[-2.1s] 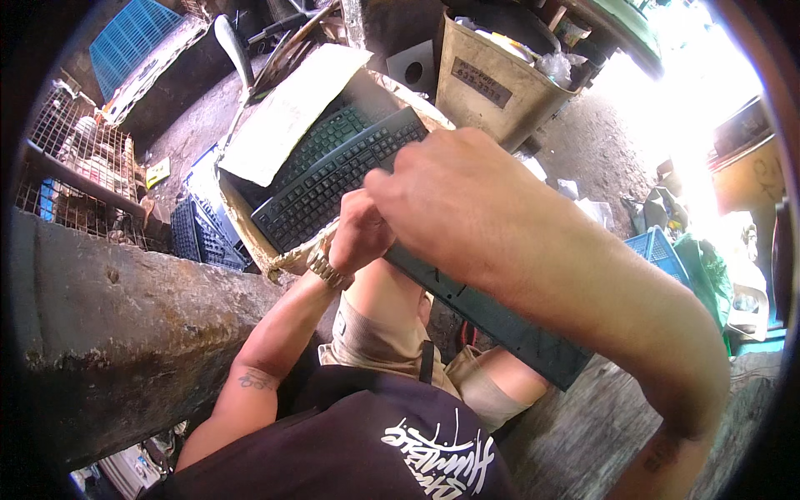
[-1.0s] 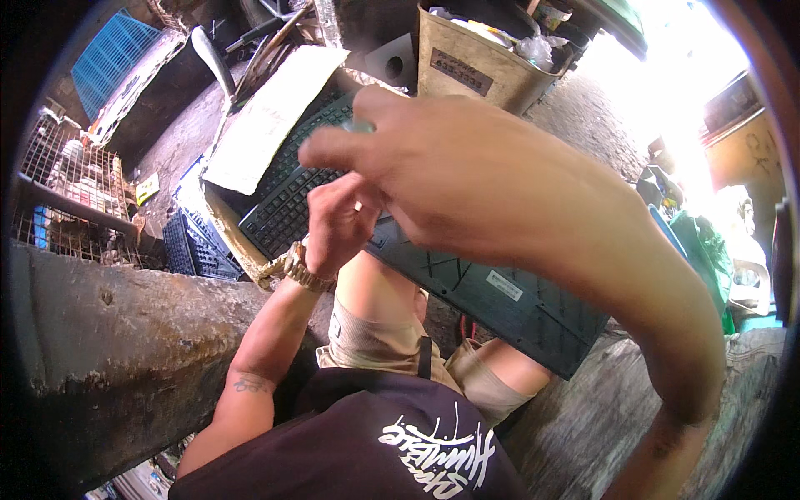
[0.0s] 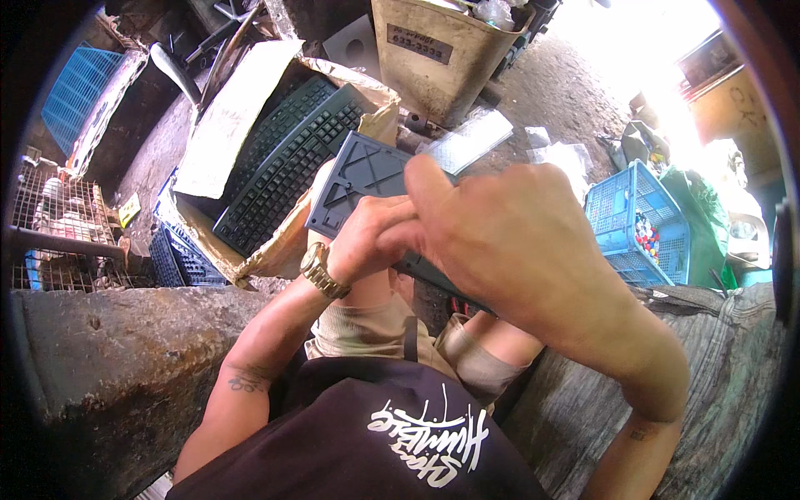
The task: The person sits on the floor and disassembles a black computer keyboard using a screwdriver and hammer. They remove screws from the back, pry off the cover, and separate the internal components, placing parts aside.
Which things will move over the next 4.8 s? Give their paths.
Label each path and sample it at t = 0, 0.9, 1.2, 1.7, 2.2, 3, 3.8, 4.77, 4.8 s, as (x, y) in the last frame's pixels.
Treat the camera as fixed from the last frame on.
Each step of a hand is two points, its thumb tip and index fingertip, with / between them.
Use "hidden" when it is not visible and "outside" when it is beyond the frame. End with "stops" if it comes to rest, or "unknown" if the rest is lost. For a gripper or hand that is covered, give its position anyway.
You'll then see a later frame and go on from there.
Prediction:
black keyboard with lattice-ribbed back: (398, 187) (426, 264) (431, 262) (422, 259) (441, 260) (448, 253) (460, 231) stops
red-handled screwdriver: hidden (396, 236) hidden hidden hidden (442, 194) (539, 272) (590, 325) (590, 333)
left hand: (419, 232)/(425, 213) (420, 232)/(432, 216) (422, 220)/(439, 214) (424, 221)/(431, 211) (439, 243)/(447, 225) (437, 212)/(442, 196) (484, 224)/(494, 219) (472, 294)/(464, 302) (469, 316)/(456, 325)
right hand: (428, 221)/(439, 202) (453, 257)/(431, 225) (460, 250)/(459, 223) (461, 267)/(458, 243) (438, 244)/(439, 223) (477, 231)/(453, 192) (581, 283)/(549, 287) (627, 353)/(623, 329) (635, 366)/(635, 344)

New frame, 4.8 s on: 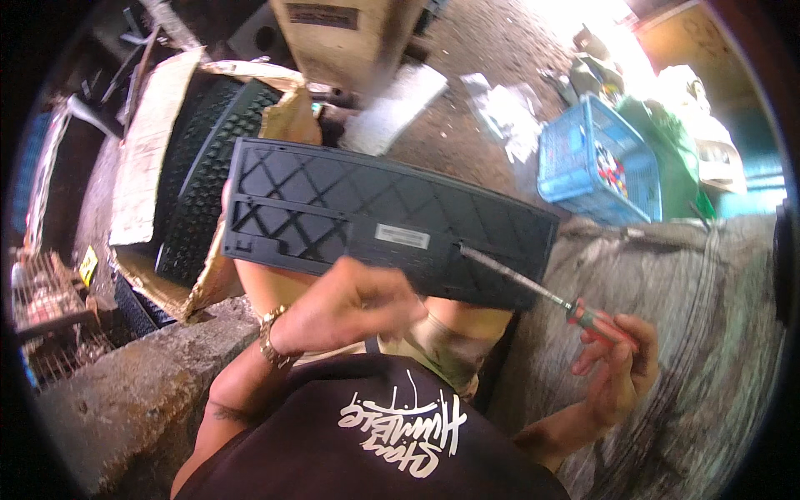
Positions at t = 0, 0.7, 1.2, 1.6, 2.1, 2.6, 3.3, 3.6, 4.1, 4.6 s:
black keyboard with lattice-ribbed back: (391, 219) (396, 223) (396, 223) (394, 221) (392, 224) (392, 224) (392, 224) (392, 224) (403, 230) (397, 229)
red-handled screwdriver: (565, 306) (503, 338) (483, 338) (472, 331) (480, 334) (497, 340) (467, 357) (561, 370) (575, 355) (558, 347)
left hand: (420, 311)/(409, 321) (447, 299)/(451, 305) (452, 300)/(449, 305) (456, 299)/(456, 293) (456, 313)/(455, 311) (474, 342)/(501, 318) (444, 338)/(470, 318) (447, 331)/(475, 267) (442, 316)/(461, 273) (484, 341)/(508, 318)
right hand: (622, 341)/(619, 311) (521, 384)/(538, 359) (494, 378)/(512, 357) (476, 384)/(478, 343) (489, 376)/(483, 346) (472, 400)/(515, 347) (493, 405)/(473, 383) (573, 407)/(586, 386) (581, 393)/(595, 369) (561, 379)/(580, 367)

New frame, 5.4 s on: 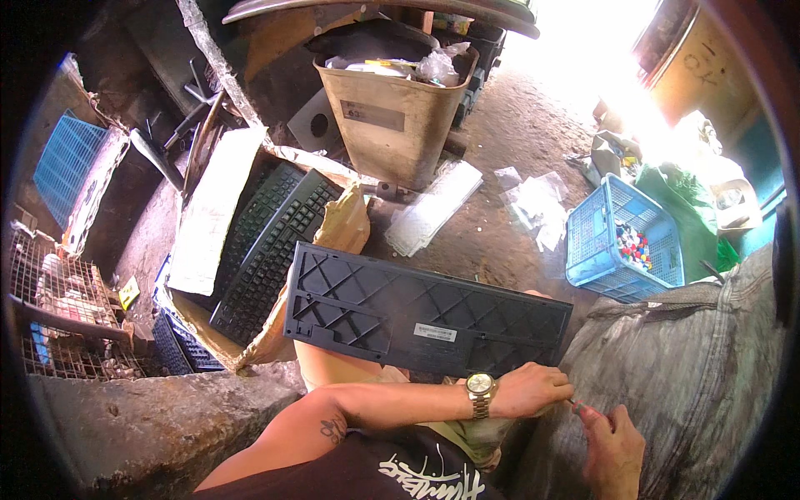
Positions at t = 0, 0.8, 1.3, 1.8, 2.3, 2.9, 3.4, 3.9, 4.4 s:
black keyboard with lattice-ribbed back: (429, 316) (428, 317) (417, 304) (417, 304) (417, 304) (408, 300) (425, 305) (431, 294) (427, 310)
red-handled screwdriver: (576, 405) (576, 410) (581, 410) (304, 378) hidden hidden hidden hidden hidden
left hand: (550, 403)/(567, 396) (552, 409)/(563, 398) (565, 406)/(585, 387) (391, 359)/(398, 346) (292, 332)/(288, 326) (310, 360)/(303, 327) (317, 357)/(319, 332) (322, 346)/(322, 327) (305, 338)/(303, 324)
right hand: (585, 431)/(589, 408) (592, 438)/(592, 402) (593, 437)/(599, 411) (396, 373)/(373, 333) (239, 344)/(226, 335) (262, 390)/(256, 365) (273, 389)/(269, 370) (260, 392)/(253, 377) (266, 404)/(265, 391)

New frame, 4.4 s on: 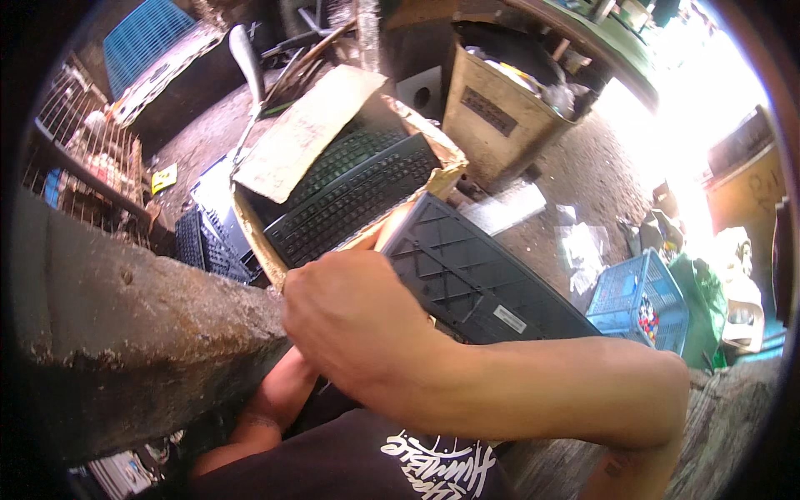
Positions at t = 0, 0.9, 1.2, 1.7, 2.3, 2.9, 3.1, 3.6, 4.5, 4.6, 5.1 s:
black keyboard with lattice-ribbed back: (490, 294) (485, 290) (502, 135) (518, 251) (515, 258) (479, 281) (480, 282) (472, 281) (467, 283) (471, 285) (478, 281)
red-handled screwdriver: hidden (649, 319) (685, 401) (625, 378) (451, 325) (441, 333) stops
yellow and black claw hammer: hidden hidden (524, 346) (524, 346) (524, 346) (539, 325) (548, 317) (528, 304) (533, 307) (510, 304) (527, 312)
left hand: (373, 278)/(375, 265) (466, 290)/(478, 290) (560, 229)/(564, 205) (511, 262)/(507, 244) (517, 257)/(520, 247) (477, 276)/(490, 268) (477, 278)/(491, 269) (484, 280)/(492, 273) (455, 285)/(466, 272) (460, 281)/(469, 271) (465, 282)/(473, 274)
right hand: (334, 325)/(334, 312) (639, 375)/(665, 368) (662, 441)/(673, 435) (610, 401)/(616, 400) (451, 334)/(460, 336) (508, 335)/(507, 344) (519, 324)/(519, 332) (500, 326)/(499, 339) (505, 322)/(499, 332) (488, 326)/(486, 339) (493, 335)/(489, 345)

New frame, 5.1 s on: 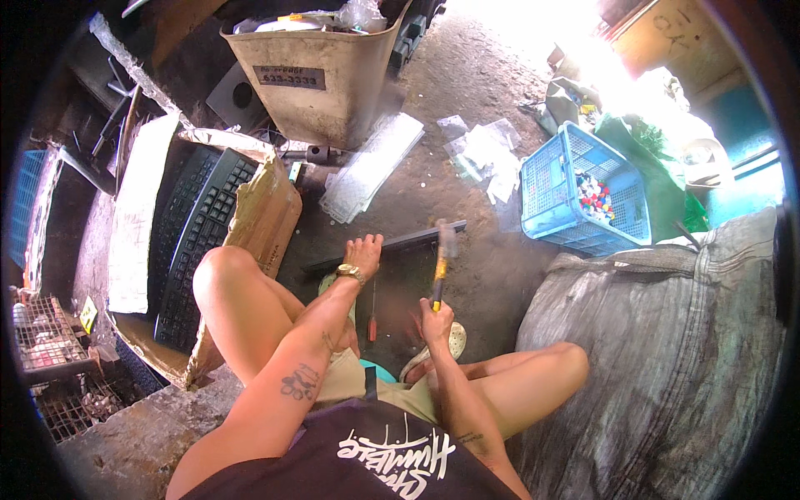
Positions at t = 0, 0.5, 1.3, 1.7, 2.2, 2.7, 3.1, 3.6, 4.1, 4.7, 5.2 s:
black keyboard with lattice-ribbed back: (388, 244) (392, 239) (397, 237) (397, 233) (401, 232) (404, 233) (402, 237) (397, 224) (473, 235) (509, 290) (527, 325)
yellow and black claw hammer: (441, 266) (427, 251) (442, 256) (457, 243) (477, 235) (488, 205) (451, 239) (473, 270) hidden hidden (449, 284)
left hand: (372, 254)/(377, 242) (370, 249)/(371, 240) (378, 254)/(377, 237) (380, 256)/(375, 234) (381, 257)/(375, 232) (382, 259)/(375, 236) (384, 262)/(378, 237) (379, 233)/(370, 210) (423, 261)/(420, 246) (431, 328)/(436, 296) (449, 317)/(470, 328)
right hand: (423, 298)/(426, 307) (419, 282)/(424, 294) (430, 288)/(431, 298) (438, 274)/(438, 281) (450, 264)/(453, 271) (466, 238)/(466, 248) (436, 276)/(440, 282) (451, 293)/(456, 301) (476, 255)/(469, 247) (588, 290)/(568, 266) (633, 292)/(623, 272)

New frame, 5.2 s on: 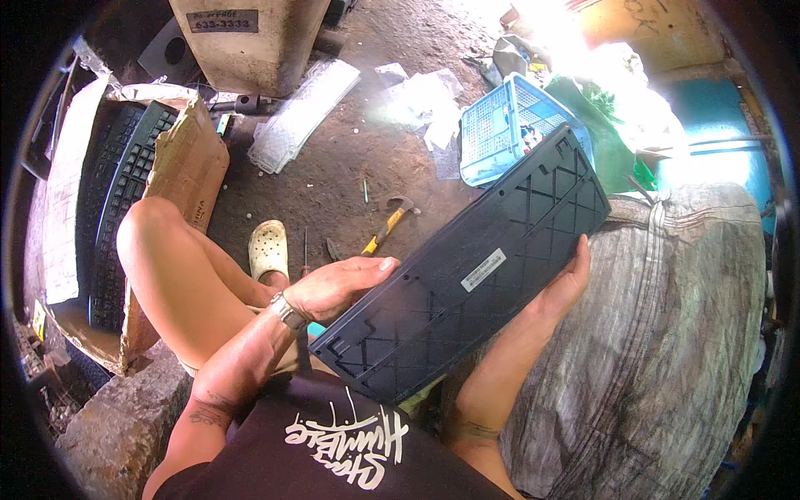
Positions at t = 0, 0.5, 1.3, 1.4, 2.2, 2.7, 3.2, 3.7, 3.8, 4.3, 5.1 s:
black keyboard with lattice-ribbed back: (472, 269) (413, 206) (333, 212) (333, 213) (327, 216) (335, 220) (331, 214) (330, 210) (344, 198) (355, 183) (358, 232)
left hand: (385, 261)/(409, 273) (360, 227)/(371, 229) (331, 270)/(315, 242) (329, 269)/(313, 243) (327, 263)/(311, 240) (332, 262)/(317, 236) (322, 262)/(312, 232) (310, 253)/(313, 237) (317, 248)/(324, 229) (314, 295)/(319, 248) (297, 362)/(313, 310)
right hand: (587, 237)/(575, 217) (485, 183)/(506, 177) (327, 238)/(332, 228) (326, 239)/(331, 228) (322, 279)/(326, 264) (328, 290)/(339, 261) (322, 287)/(335, 260) (311, 269)/(330, 251) (314, 266)/(338, 248) (358, 319)/(377, 280) (404, 339)/(428, 320)

